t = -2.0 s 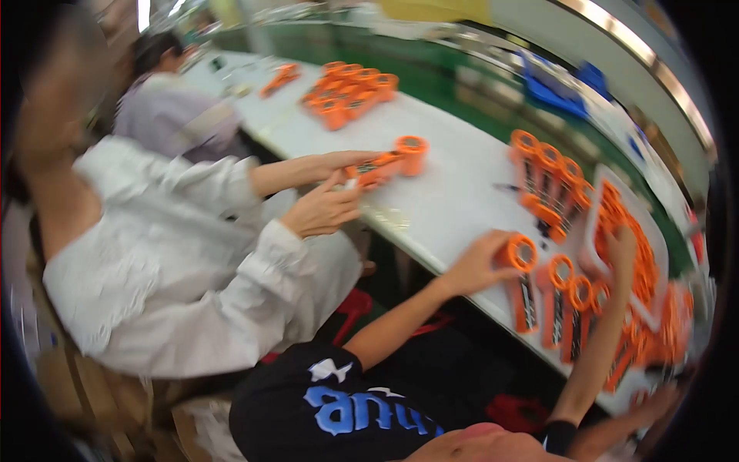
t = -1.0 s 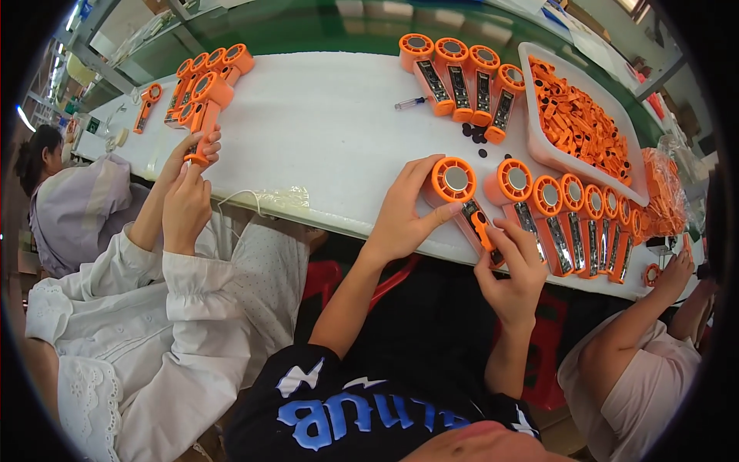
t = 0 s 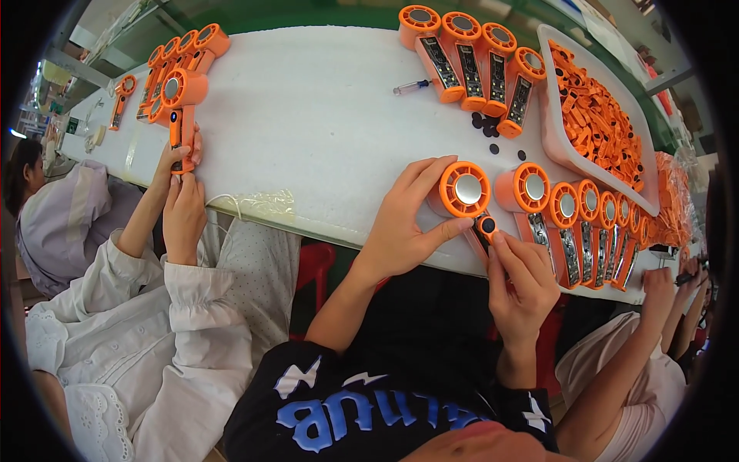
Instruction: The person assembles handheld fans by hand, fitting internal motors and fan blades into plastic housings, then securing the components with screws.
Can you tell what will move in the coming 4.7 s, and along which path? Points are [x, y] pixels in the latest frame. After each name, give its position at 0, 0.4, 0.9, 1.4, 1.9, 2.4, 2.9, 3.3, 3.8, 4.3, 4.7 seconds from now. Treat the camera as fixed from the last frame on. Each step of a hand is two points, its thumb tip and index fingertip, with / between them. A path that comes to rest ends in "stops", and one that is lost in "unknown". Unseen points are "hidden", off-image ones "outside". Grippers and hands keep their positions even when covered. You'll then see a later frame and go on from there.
orange handheld fan: [473, 214] [475, 207] [497, 235] [475, 282] [444, 299] [451, 282] [448, 281] [469, 288] [308, 124] [123, 155] [123, 155]
orange handheld fan: [531, 213] [531, 213] [531, 213] [531, 213] [531, 213] [531, 213] [531, 213] [531, 213] [531, 213] [534, 221] [490, 221]
orange cover with black button: [490, 231] [485, 231] [493, 220] [470, 237] [447, 266] [448, 264] hidden hidden hidden hidden hidden
left hand: [470, 225]/[453, 157] [470, 227]/[454, 159] [474, 210]/[450, 156] [446, 232]/[422, 180] [438, 268]/[384, 198] [440, 263]/[380, 191] [444, 261]/[386, 193] [449, 262]/[415, 181] [311, 104]/[273, 87] [520, 217]/[508, 154] [479, 213]/[467, 155]
right hand: [497, 254]/[500, 234] [490, 257]/[494, 234] [482, 253]/[507, 230] [470, 256]/[487, 237] [437, 274]/[462, 239] [433, 271]/[461, 233] [439, 276]/[456, 236] [437, 282]/[457, 228] [601, 174]/[611, 152] [582, 124]/[583, 109] [527, 236]/[528, 220]

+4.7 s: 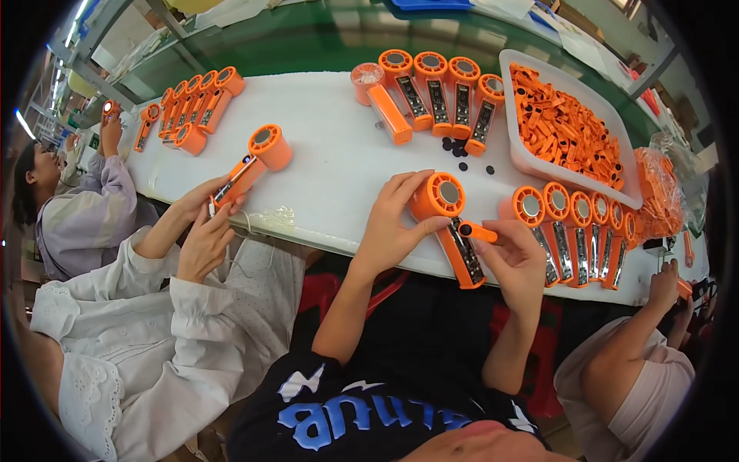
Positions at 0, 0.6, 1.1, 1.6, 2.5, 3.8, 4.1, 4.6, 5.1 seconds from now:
orange handheld fan: hidden [92, 137] [92, 137] [92, 137] [92, 137] [92, 137] [295, 35] [361, 118] [384, 148]
orange cover with black button: [477, 232] [469, 229] [467, 225] [469, 225] [473, 225] [459, 234] stops
left hand: [445, 223]/[431, 175] [446, 225]/[429, 173] [451, 221]/[433, 168] [451, 224]/[434, 172] [453, 228]/[435, 171] [256, 78]/[198, 51] [260, 61]/[204, 32] [326, 94]/[301, 60] [370, 123]/[346, 95]
right hand: [490, 238]/[490, 224] [471, 241]/[479, 240] [465, 243]/[479, 225] [473, 240]/[483, 226] [475, 238]/[480, 229] [444, 252]/[462, 222] stops

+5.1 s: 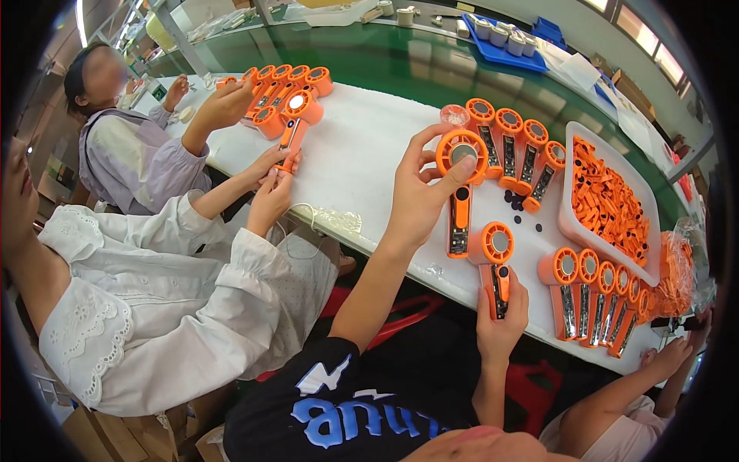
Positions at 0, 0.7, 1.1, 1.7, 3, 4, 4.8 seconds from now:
orange handheld fan: [461, 185] [451, 200] [456, 205] [451, 202] [380, 85] hidden hidden
left hand: [471, 160]/[450, 129] [478, 176]/[447, 147] [472, 176]/[450, 150] [425, 172]/[460, 172] [420, 179]/[437, 160] [496, 244]/[490, 218] [501, 245]/[501, 219]
right hand: [485, 294]/[509, 271] [488, 292]/[511, 272] [486, 295]/[510, 274] [488, 294]/[512, 271] [489, 298]/[514, 276] [502, 293]/[515, 283] [513, 291]/[520, 281]

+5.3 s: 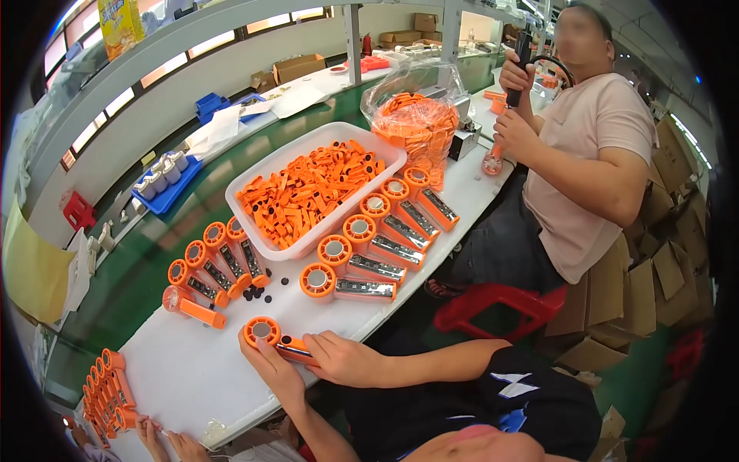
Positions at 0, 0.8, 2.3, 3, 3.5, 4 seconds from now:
orange handheld fan: [281, 343] [269, 356] [280, 347] [273, 339] stops
left hand: [259, 340]/[247, 327] [282, 349]/[242, 336] [291, 347]/[237, 341] [275, 323]/[240, 334] [277, 329]/[238, 341] [273, 327]/[236, 339]
right hand: [314, 363]/[308, 338] [310, 367]/[299, 348] [305, 349]/[299, 328] [308, 355]/[308, 331] [303, 363]/[312, 335] [308, 362]/[320, 328]

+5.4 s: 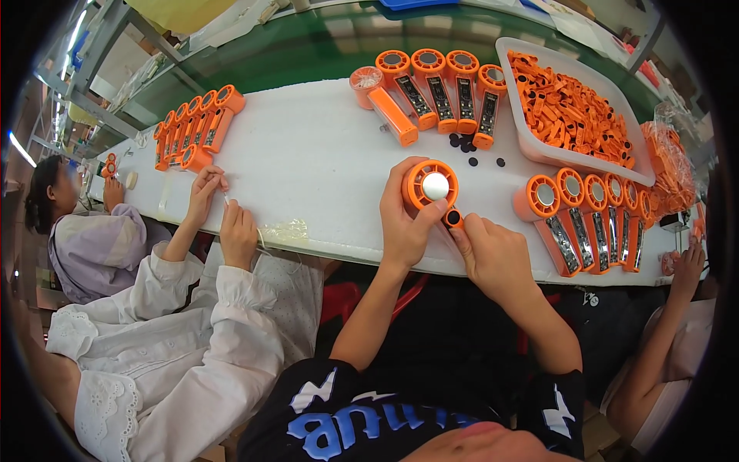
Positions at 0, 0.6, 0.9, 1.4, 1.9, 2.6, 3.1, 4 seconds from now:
orange handheld fan: [442, 207] [450, 207] [466, 201] [461, 199] [450, 277] [477, 294] [483, 283] [300, 192]
orange cover with black button: [455, 221] [454, 221] [457, 222] [455, 251] [452, 282] hidden hidden hidden
left hand: [443, 202]/[426, 163] [452, 210]/[418, 147] [460, 210]/[419, 145] [455, 216]/[411, 148] [435, 272]/[395, 201] [466, 310]/[444, 278] [476, 314]/[449, 280] [324, 200]/[303, 186]
right hand: [451, 233]/[472, 236] [448, 239]/[470, 204] [448, 236]/[470, 201] [454, 231]/[460, 197] [439, 305]/[443, 266] [490, 276]/[471, 271] [493, 275]/[473, 271] [532, 219]/[534, 203]

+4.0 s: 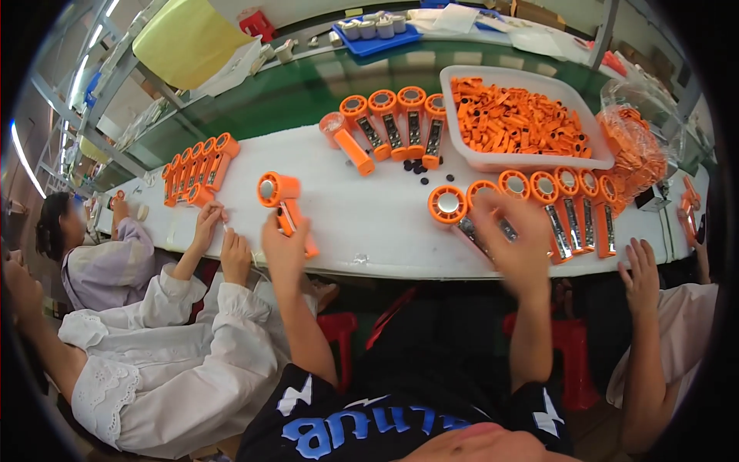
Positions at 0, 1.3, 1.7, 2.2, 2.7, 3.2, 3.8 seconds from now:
orange handheld fan: [286, 211] [226, 180] stops
orange handheld fan: [461, 222] [432, 226] [430, 223] [428, 218] [430, 220] stops
orange cover with black button: hidden [483, 174] [446, 231] [448, 232] [448, 230] [449, 231] [457, 231]
left hand: [310, 222]/[294, 212] [425, 219]/[410, 188] unknown
right hand: [473, 216]/[477, 202] [488, 185]/[486, 163] [458, 251]/[454, 233] [459, 255]/[454, 235] [460, 255]/[453, 232] [462, 252]/[453, 233] [463, 244]/[465, 228]

